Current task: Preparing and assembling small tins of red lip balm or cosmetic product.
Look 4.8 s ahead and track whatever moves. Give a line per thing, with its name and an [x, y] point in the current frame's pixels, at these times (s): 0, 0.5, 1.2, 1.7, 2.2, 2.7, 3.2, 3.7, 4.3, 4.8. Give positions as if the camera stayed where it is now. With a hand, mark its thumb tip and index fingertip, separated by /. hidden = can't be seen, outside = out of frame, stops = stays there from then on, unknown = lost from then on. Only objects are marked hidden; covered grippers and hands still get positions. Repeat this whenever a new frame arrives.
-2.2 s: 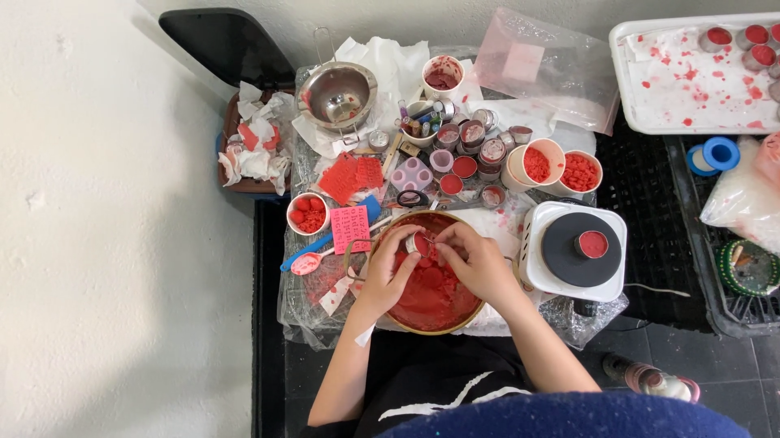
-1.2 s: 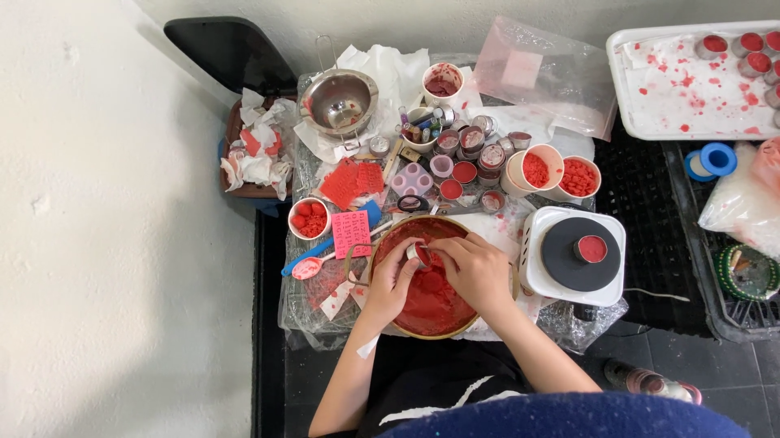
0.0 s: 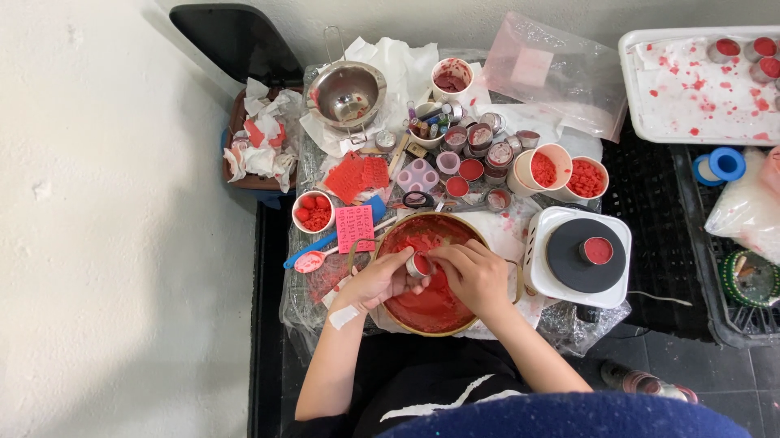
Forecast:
small metal tin of red wax: [418, 264] [420, 259] [420, 256] [424, 258] [427, 252] [424, 248] [428, 244] [424, 244] [431, 251] [421, 246]
left hand: [408, 246]/[426, 265] [410, 242]/[431, 260] [409, 246]/[423, 251] [414, 248]/[427, 255] [423, 248]/[431, 238] [420, 249]/[429, 236] [427, 255]/[428, 231] [426, 255]/[425, 231] [436, 267]/[429, 236] [432, 255]/[415, 231]
right hand: [439, 257]/[433, 251] [457, 256]/[436, 238] [452, 253]/[451, 242] [454, 250]/[453, 238] [446, 258]/[441, 247] [443, 261]/[437, 253] [448, 258]/[441, 254] [444, 261]/[442, 252] [442, 253]/[439, 253] [439, 251]/[440, 258]

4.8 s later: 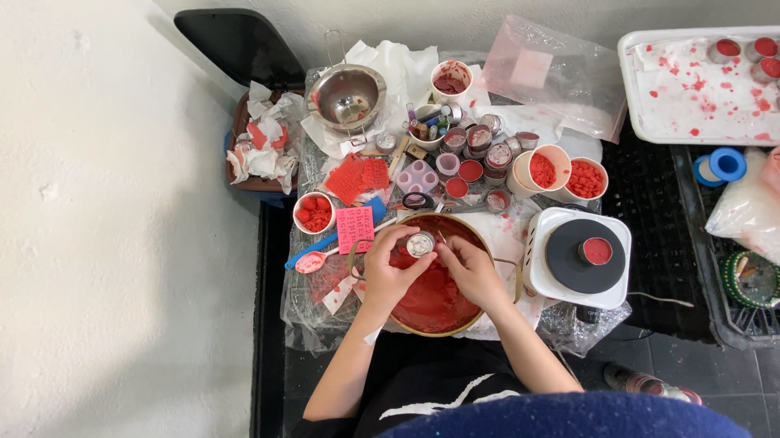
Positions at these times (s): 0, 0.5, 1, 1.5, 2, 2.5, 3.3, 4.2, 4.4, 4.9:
small metal tin of red wax: [420, 245] [417, 241] [419, 244] [416, 245] [406, 240] [409, 249] [408, 251] [408, 263] [408, 268] [417, 262]
thin metal scraping tool: [441, 237] [439, 241] [435, 245] [432, 250] [428, 254] [429, 248] [421, 250] [411, 250] [418, 249] [434, 246]
left hand: [431, 253]/[415, 230] [427, 252]/[412, 233] [429, 255]/[413, 226] [411, 247]/[417, 227] [388, 228]/[415, 238] [394, 230]/[417, 238] [393, 231]/[418, 254] [404, 238]/[409, 273] [412, 242]/[404, 280] [416, 240]/[414, 268]
right hand: [439, 250]/[440, 257] [443, 248]/[439, 229] [449, 249]/[437, 241] [433, 257]/[431, 254] [436, 268]/[434, 261] [443, 258]/[439, 244] [433, 261]/[428, 249] [430, 255]/[422, 248] [429, 260]/[421, 255] [449, 253]/[435, 232]

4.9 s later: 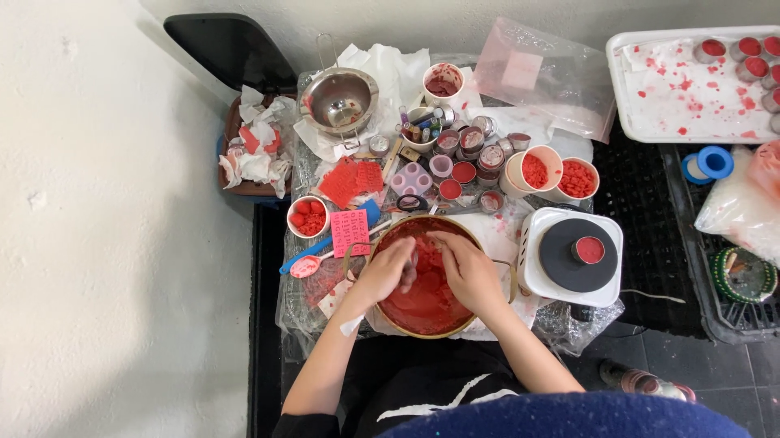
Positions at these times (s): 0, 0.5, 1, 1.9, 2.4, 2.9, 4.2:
small metal tin of red wax: [413, 262] [423, 257] [422, 255] [424, 257] [422, 257] [423, 260] [447, 249]
left hand: [413, 239]/[411, 268] [430, 270]/[424, 240] [436, 269]/[416, 249] [434, 271]/[427, 238] [427, 275]/[427, 241] [433, 278]/[428, 248] [405, 255]/[403, 238]
right hand: [446, 252]/[431, 232] [435, 256]/[432, 258] [438, 257]/[436, 261] [432, 264]/[430, 261] [434, 260]/[436, 243] [439, 254]/[441, 245] [461, 248]/[463, 237]

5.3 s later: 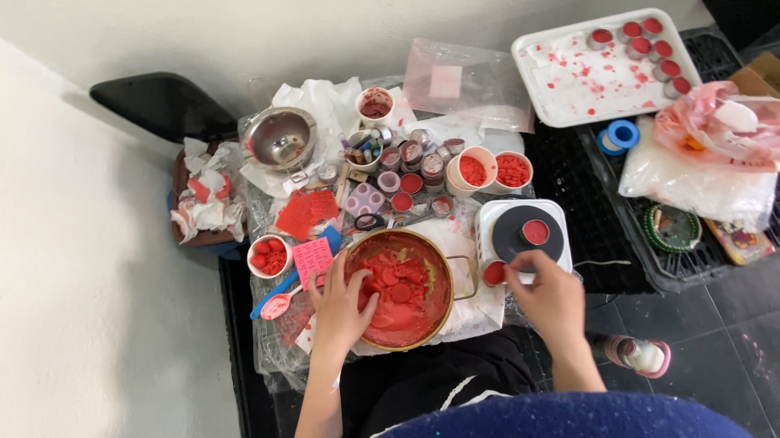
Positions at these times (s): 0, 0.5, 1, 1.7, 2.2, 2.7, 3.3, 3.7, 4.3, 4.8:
small metal tin of red wax: [495, 274] [531, 256] stops
small metal tin of red wax: [401, 202] [401, 202] [401, 202] [401, 202] [401, 202] [401, 202] [401, 202] [407, 205] [376, 264] [373, 265]
thin metal scraping tool: hidden hidden hidden hidden hidden hidden hidden hidden [405, 249] [387, 260]
left hand: [376, 297]/[366, 273] [378, 296]/[367, 274] [378, 295]/[367, 276] [384, 287]/[377, 264] [386, 287]/[376, 254] [385, 286]/[377, 252] [387, 263]/[377, 244] [413, 219]/[403, 191] [369, 275]/[370, 245] [352, 253]/[379, 251]
right hand: [504, 274]/[513, 265] [540, 255]/[554, 257] [563, 246]/[573, 249] [540, 295]/[567, 293] [560, 295]/[569, 292] [556, 293]/[573, 291] [579, 292]/[592, 297] [474, 281]/[475, 273] [396, 262]/[391, 244] [397, 268]/[394, 260]

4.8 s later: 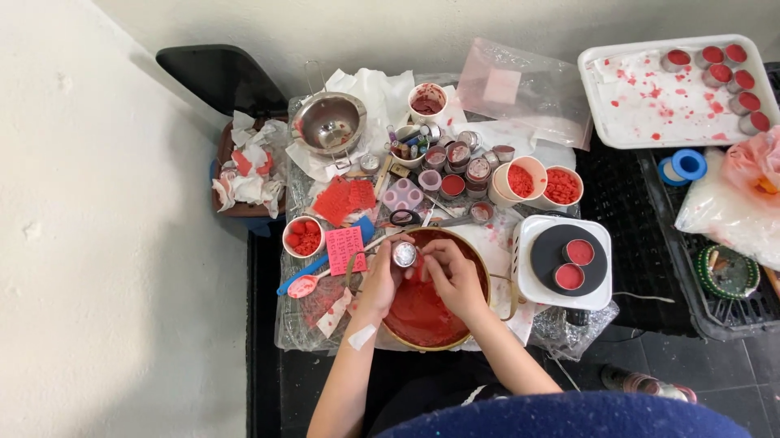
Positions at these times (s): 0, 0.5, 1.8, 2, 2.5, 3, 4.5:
left hand: [384, 240]/[411, 241] [381, 240]/[408, 243] [386, 247]/[412, 247] [385, 247]/[414, 244] [389, 247]/[414, 250] [394, 251]/[418, 260] [396, 252]/[422, 250]

